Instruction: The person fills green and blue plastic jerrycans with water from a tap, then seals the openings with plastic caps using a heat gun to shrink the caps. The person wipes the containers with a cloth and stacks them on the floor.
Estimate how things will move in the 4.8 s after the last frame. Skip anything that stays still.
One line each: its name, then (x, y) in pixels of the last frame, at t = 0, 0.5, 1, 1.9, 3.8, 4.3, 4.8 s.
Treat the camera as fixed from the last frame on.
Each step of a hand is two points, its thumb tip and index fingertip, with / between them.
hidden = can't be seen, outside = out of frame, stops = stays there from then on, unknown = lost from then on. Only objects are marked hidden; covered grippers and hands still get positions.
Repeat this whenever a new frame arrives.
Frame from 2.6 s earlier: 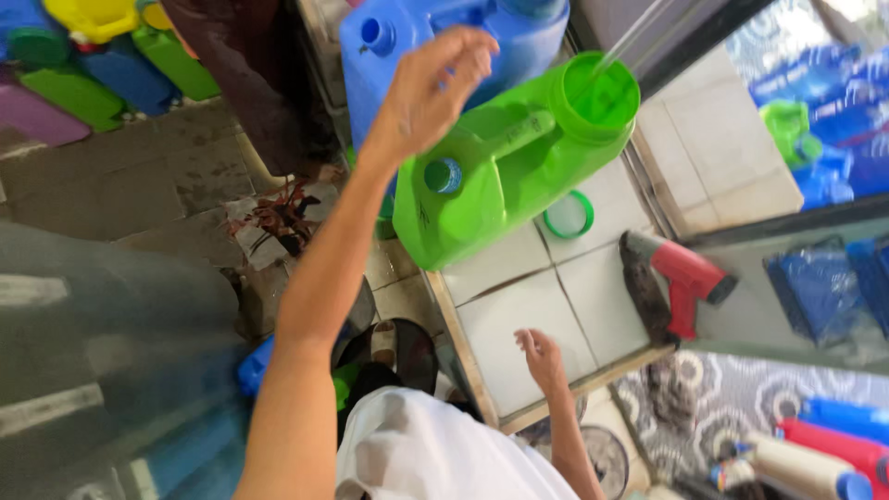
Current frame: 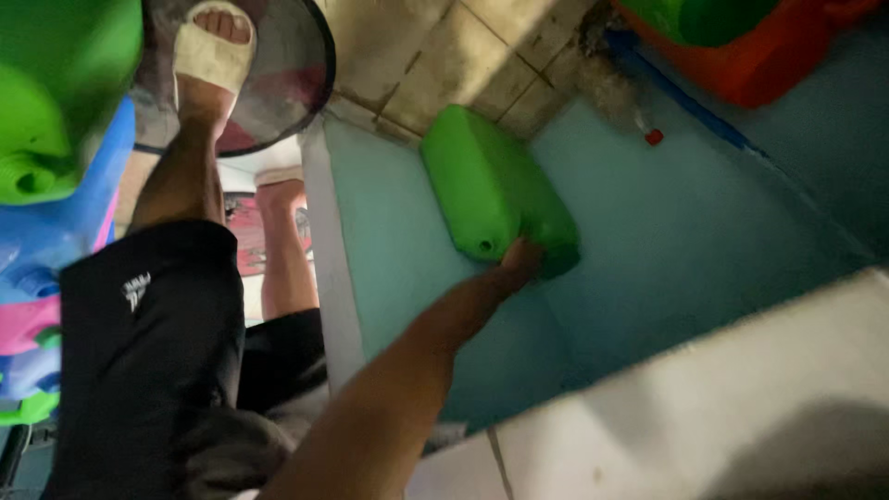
green jerrycan with lid marked B: (497, 192) (453, 159) (144, 304) hidden (438, 172) (448, 173) (454, 197)
left hand: (547, 260)/(548, 247) (449, 198)/(440, 171) outside unknown

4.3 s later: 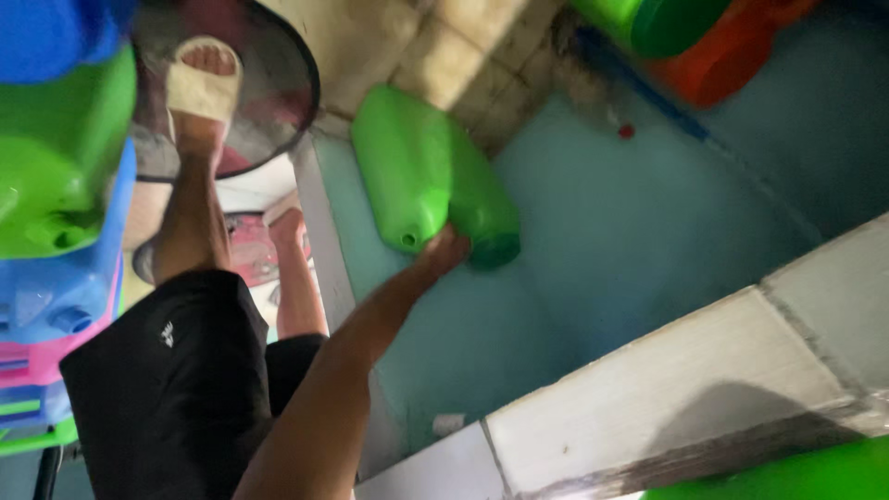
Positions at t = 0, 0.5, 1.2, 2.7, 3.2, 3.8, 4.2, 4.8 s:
green jerrycan with blue-sealed spout: (792, 475) (792, 475) (792, 475) outside outside outside outside outside
green jerrycan with lid marked B: (433, 178) (440, 205) hidden hidden hidden hidden hidden hidden
left hand: (471, 229)/(472, 223) (416, 248)/(425, 226) outside outside outside outside outside outside

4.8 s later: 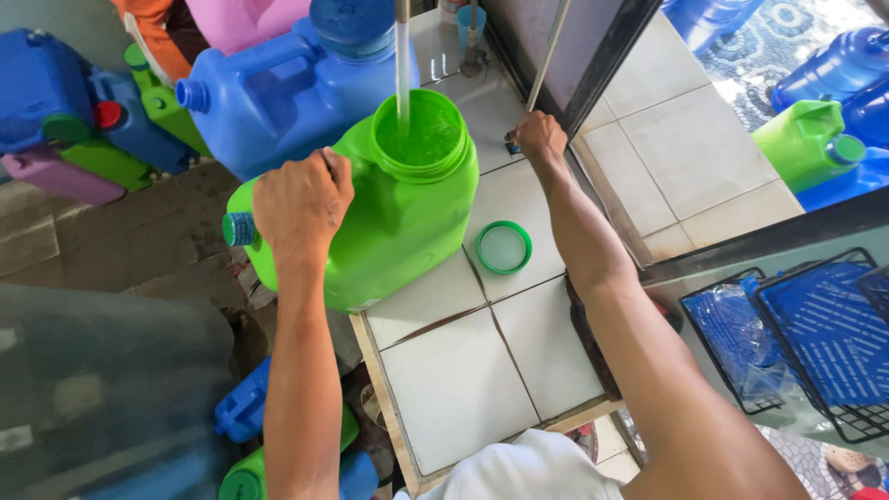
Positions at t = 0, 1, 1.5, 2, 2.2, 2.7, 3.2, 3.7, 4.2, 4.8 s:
right hand: (512, 126)/(513, 126) (514, 122)/(512, 125) (514, 137)/(523, 130) (518, 130)/(514, 126) (520, 135)/(513, 130) (521, 134)/(513, 131) (520, 142)/(516, 120) (520, 154)/(519, 123) (524, 169)/(523, 135) (520, 147)/(521, 120)

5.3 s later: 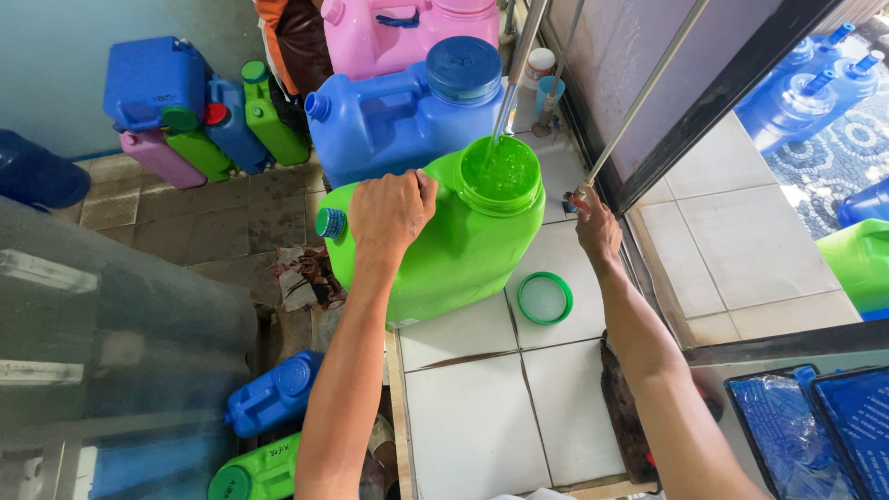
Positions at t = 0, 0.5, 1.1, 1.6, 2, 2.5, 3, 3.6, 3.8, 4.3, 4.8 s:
green jerrycan with blue-sealed spout: (438, 236) (441, 234) (441, 224) (450, 239) (447, 288) (462, 287) stops
green screw lid: (545, 299) (545, 299) (576, 187) (507, 192) (502, 294) (528, 294) (526, 287) (524, 285) (523, 290) (525, 294) (504, 292)
left hand: (419, 171)/(410, 208) (421, 170)/(412, 205) (426, 187)/(418, 183) (443, 206)/(440, 200) (441, 253)/(444, 245) (446, 257)/(450, 248) (460, 243)/(461, 238) (461, 247)/(459, 238) (461, 244)/(459, 237) (454, 246)/(455, 241) (453, 248)/(455, 241)
right hand: (577, 209)/(583, 182) (548, 253)/(574, 212) (567, 191)/(583, 154) (499, 212)/(501, 185) (489, 245)/(504, 235) (526, 197)/(540, 195) (552, 299)/(568, 262) (505, 252)/(529, 241) (512, 214)/(533, 213) (487, 214)/(498, 203) (484, 361)/(503, 336)

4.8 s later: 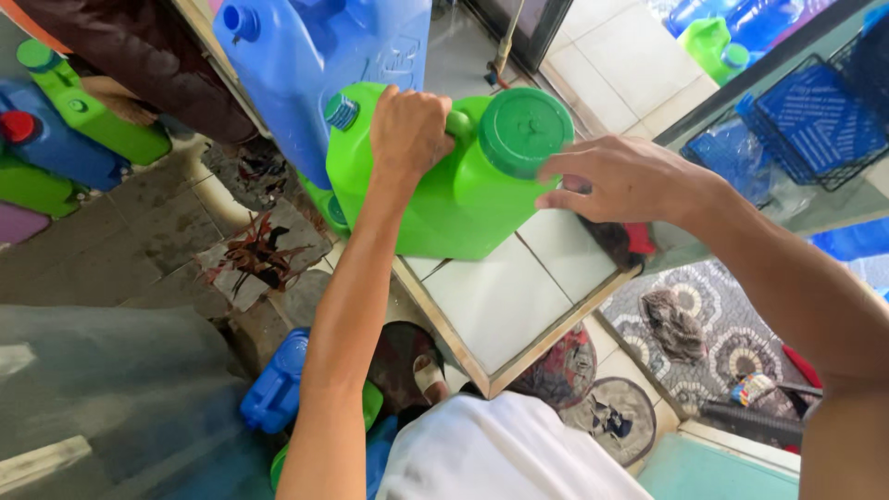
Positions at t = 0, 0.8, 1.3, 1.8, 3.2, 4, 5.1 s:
green jerrycan with blue-sealed spout: (438, 181) (436, 178) (437, 166) (432, 169) (571, 278) stops
green screw lid: (526, 132) (520, 147) (518, 140) (655, 326) stops
blue jerrycan: (322, 67) (322, 67) (322, 67) (322, 67) (345, 61) (389, 138) (380, 144)
dark blue screw lid: outside outside outside outside outside (446, 39) (519, 92)
left hand: (436, 134)/(436, 127) (436, 145)/(434, 131) (434, 138)/(439, 132) (507, 163)/(487, 120) (349, 3)/outside (381, 101)/(373, 93) (363, 99)/(357, 95)
right hand: (535, 195)/(535, 174) (516, 199)/(479, 155) (486, 179)/(480, 130) (524, 165)/(503, 152) (624, 245)/(617, 249) (441, 63)/(412, 35) (559, 67)/(515, 55)

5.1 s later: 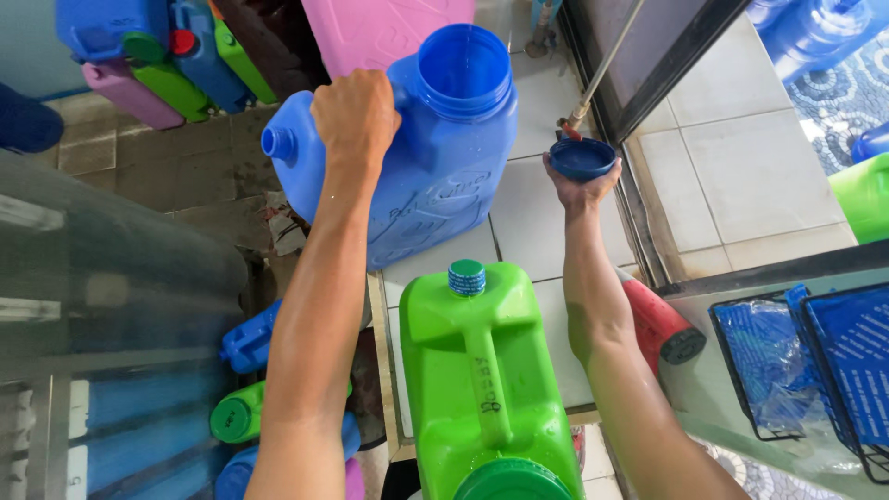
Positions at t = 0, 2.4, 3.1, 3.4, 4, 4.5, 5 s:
green jerrycan with blue-sealed spout: (479, 375) (479, 375) (464, 393) (476, 398) (486, 413) stops
blue jerrycan: (403, 160) (383, 153) stops
dark blue screw lid: (582, 158) (554, 242) stops
beige cloth: hidden outside outside (572, 415) outside outside outside
left hand: (381, 112)/(374, 106) (449, 481)/(471, 393) (401, 434)/(449, 374) (407, 414)/(450, 371) outside unknown
right hand: (631, 148)/(586, 119) outside outside (568, 347)/(539, 343) outside outside (722, 491)/(703, 466)

